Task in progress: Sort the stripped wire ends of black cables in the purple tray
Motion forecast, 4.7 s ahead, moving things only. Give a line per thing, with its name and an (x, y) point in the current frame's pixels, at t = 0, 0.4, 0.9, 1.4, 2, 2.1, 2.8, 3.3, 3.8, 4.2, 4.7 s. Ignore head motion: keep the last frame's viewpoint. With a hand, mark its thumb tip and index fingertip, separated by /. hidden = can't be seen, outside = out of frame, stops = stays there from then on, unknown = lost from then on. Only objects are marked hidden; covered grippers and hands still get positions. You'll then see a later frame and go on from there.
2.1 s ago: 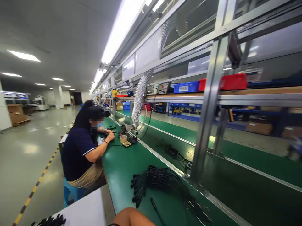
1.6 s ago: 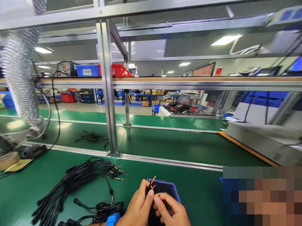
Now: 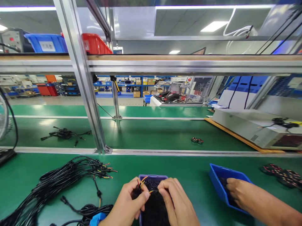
left hand: (152, 188)/(146, 196) (152, 188)/(147, 195) (152, 189)/(148, 196) (151, 191)/(148, 198) (152, 191)/(148, 198) (152, 190)/(148, 198) (152, 189)/(145, 197) (150, 191)/(146, 199) (152, 194)/(148, 199) stops
right hand: (163, 186)/(159, 193) (164, 187)/(160, 194) (165, 188)/(161, 196) (164, 187)/(160, 196) (161, 186)/(157, 195) (159, 187)/(156, 196) (159, 190)/(154, 195) (160, 190)/(155, 196) (156, 193)/(153, 195) (156, 186)/(155, 194) (153, 190)/(151, 199)

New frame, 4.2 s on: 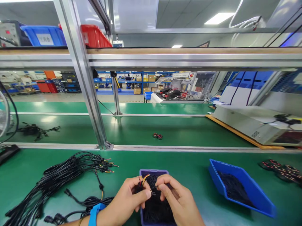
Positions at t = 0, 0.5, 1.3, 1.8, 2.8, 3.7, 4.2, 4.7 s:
black cable with stripped colored wire ends: (140, 186) (141, 187) (141, 187) (146, 199) (142, 189) (140, 186) (139, 187) (141, 190)
left hand: (154, 188)/(148, 193) (155, 189)/(149, 194) (152, 188)/(150, 195) (158, 205)/(151, 204) (154, 191)/(148, 194) (152, 189)/(148, 194) (152, 191)/(146, 195) (153, 195)/(148, 200)
right hand: (158, 180)/(156, 187) (154, 184)/(152, 192) (158, 214)/outside (153, 192)/(149, 190) (154, 182)/(154, 186) (153, 189)/(147, 191) (156, 184)/(150, 182) (155, 186)/(149, 187)

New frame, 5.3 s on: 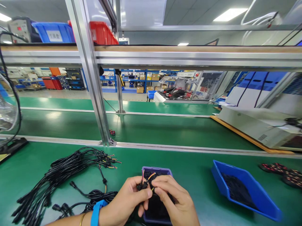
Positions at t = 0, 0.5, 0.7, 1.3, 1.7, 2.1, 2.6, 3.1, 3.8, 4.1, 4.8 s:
black cable with stripped colored wire ends: (144, 185) (143, 184) (143, 184) (143, 184) (143, 185) (142, 186) (143, 186) (144, 187) (146, 187) (151, 183) (150, 182)
left hand: (155, 189)/(152, 192) (156, 192)/(148, 194) (156, 192)/(148, 195) (156, 187)/(151, 190) (156, 190)/(150, 188) (158, 193)/(149, 190) (157, 193)/(150, 190) (158, 195)/(151, 193) (157, 185)/(155, 187) (163, 182)/(158, 185) (160, 181)/(155, 185)
right hand: (159, 183)/(151, 184) (163, 184)/(155, 187) (162, 184)/(156, 188) (162, 187)/(149, 183) (156, 185)/(152, 190) (154, 191)/(151, 195) (156, 193)/(153, 193) (155, 198)/(155, 205) (158, 184)/(153, 189) (158, 177)/(155, 185) (162, 178)/(158, 177)

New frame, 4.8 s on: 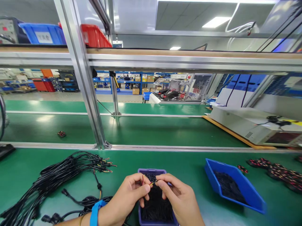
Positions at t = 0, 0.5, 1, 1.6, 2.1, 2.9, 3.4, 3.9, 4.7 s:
black cable with stripped colored wire ends: (145, 184) (144, 184) (143, 184) (145, 184) (144, 184) (143, 186) (142, 187) (142, 187) (145, 190)
left hand: (155, 183)/(150, 187) (154, 184)/(150, 188) (153, 183)/(148, 191) (155, 188)/(150, 194) (155, 187)/(150, 192) (152, 189)/(150, 188) unknown
right hand: (156, 179)/(153, 179) (155, 180)/(152, 180) (159, 180)/(153, 173) (159, 182)/(155, 181) (155, 180)/(152, 182) (154, 187)/(151, 193) (155, 193)/(156, 193) (155, 184)/(153, 187) (161, 183)/(153, 186)

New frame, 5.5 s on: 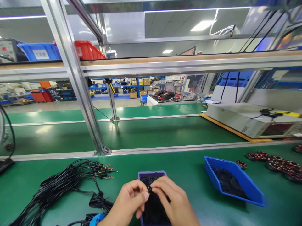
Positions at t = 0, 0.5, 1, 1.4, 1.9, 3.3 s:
black cable with stripped colored wire ends: (144, 193) (143, 193) (144, 195) (147, 200) (144, 190) (147, 195)
left hand: (152, 189)/(147, 195) (152, 188)/(145, 194) (149, 195)/(146, 197) (152, 203)/(149, 204) (152, 189)/(146, 193) (151, 196)/(147, 197)
right hand: (155, 185)/(150, 192) (159, 188)/(153, 183) (159, 192)/(154, 187) (160, 196)/(154, 190) (153, 188)/(150, 187) (159, 186)/(153, 194)

